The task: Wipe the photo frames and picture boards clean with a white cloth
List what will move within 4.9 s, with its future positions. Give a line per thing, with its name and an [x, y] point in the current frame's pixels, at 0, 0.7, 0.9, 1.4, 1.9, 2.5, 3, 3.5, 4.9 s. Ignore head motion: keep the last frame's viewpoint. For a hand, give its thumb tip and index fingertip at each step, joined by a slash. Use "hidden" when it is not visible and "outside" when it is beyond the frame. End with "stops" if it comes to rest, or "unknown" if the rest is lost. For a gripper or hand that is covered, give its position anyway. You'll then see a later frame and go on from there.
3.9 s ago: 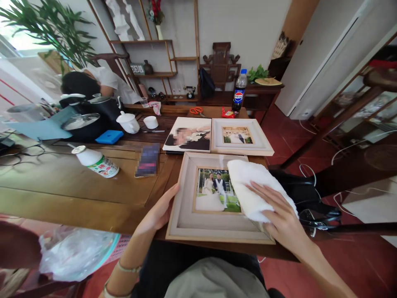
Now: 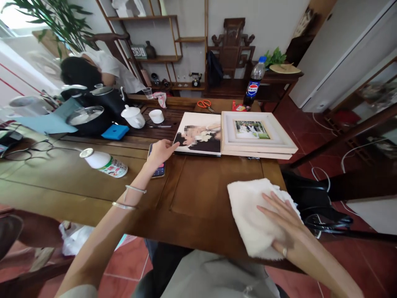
white cloth: [262, 215] [271, 192] [271, 193] [271, 193] [282, 183] [272, 204] [260, 188] [258, 187] [253, 188]
white picture board with wedding couple close-up: [199, 133] [198, 133] [197, 132] [187, 127] [181, 168] [228, 212] [226, 200] [225, 196] [226, 201]
left hand: [179, 144]/[173, 145] [181, 141]/[180, 143] [181, 140]/[181, 139] [162, 138]/[163, 135] [133, 165]/[139, 165] [187, 176]/[187, 175] [198, 166]/[197, 169] [204, 170]/[199, 172] [203, 194]/[206, 178]
right hand: [272, 234]/[258, 210] [267, 208]/[252, 193] [266, 208]/[252, 193] [258, 209]/[252, 191] [298, 207]/[292, 189] [296, 235]/[296, 223] [272, 213]/[254, 200] [266, 211]/[249, 195] [260, 215]/[247, 208]

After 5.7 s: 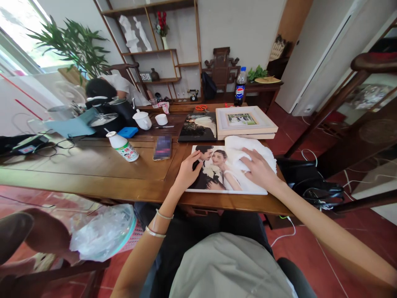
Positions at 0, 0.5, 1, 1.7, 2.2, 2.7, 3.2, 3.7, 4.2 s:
white cloth: [249, 156] [250, 136] [245, 154] [240, 151] [233, 186] [237, 158] [237, 158] [220, 181] [236, 157]
right hand: [246, 167]/[238, 161] [258, 157]/[249, 160] [242, 164]/[230, 159] [241, 164]/[229, 161] [241, 210]/[221, 206] [235, 175]/[222, 171] [233, 173]/[221, 169] [204, 203]/[194, 196] [224, 163]/[215, 157]

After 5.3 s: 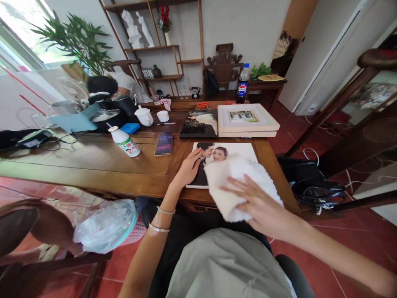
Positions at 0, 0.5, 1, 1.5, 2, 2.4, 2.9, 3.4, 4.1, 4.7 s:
white cloth: [241, 187] [246, 150] [241, 160] [237, 183] [246, 148] [240, 172] [246, 163] [247, 149] [243, 153] [231, 172]
right hand: [255, 209]/[234, 211] [246, 159]/[233, 155] [244, 176]/[229, 171] [244, 206]/[228, 204] [241, 160]/[232, 154] [248, 192]/[233, 190] [242, 180]/[231, 174] [245, 161]/[234, 155] [243, 167]/[230, 162] [231, 192]/[216, 185]

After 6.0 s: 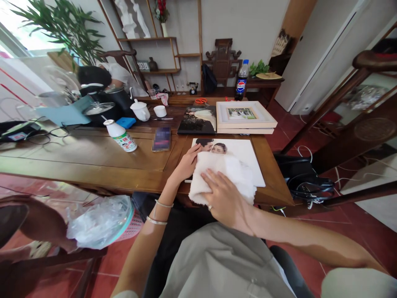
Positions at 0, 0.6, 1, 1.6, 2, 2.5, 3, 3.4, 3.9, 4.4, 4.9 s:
white cloth: [223, 178] [210, 138] [235, 141] [220, 160] [241, 162] [221, 169] [243, 146] [233, 167] [238, 149] [235, 150] [236, 163]
right hand: [208, 199]/[199, 193] [203, 143]/[193, 139] [233, 151]/[222, 144] [208, 177]/[198, 172] [239, 179]/[225, 174] [205, 187]/[197, 182] [243, 162]/[228, 158] [242, 186]/[225, 184] [249, 163]/[233, 160] [241, 164]/[231, 161] [245, 180]/[232, 178]

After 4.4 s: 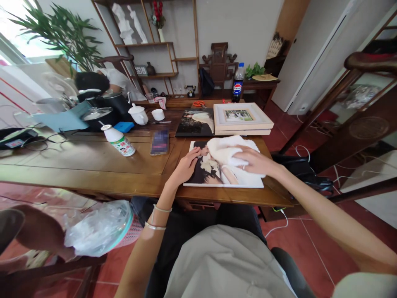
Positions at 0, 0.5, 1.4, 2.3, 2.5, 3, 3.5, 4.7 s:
white cloth: [233, 152] [234, 165] [228, 171] [224, 180] [222, 167] [208, 141] [233, 144] [236, 157]
right hand: [240, 166]/[229, 162] [244, 181]/[231, 180] [232, 194]/[214, 189] [215, 207]/[206, 197] [217, 188]/[206, 180] [199, 144]/[193, 143] [224, 151]/[217, 146] [222, 169]/[212, 161]

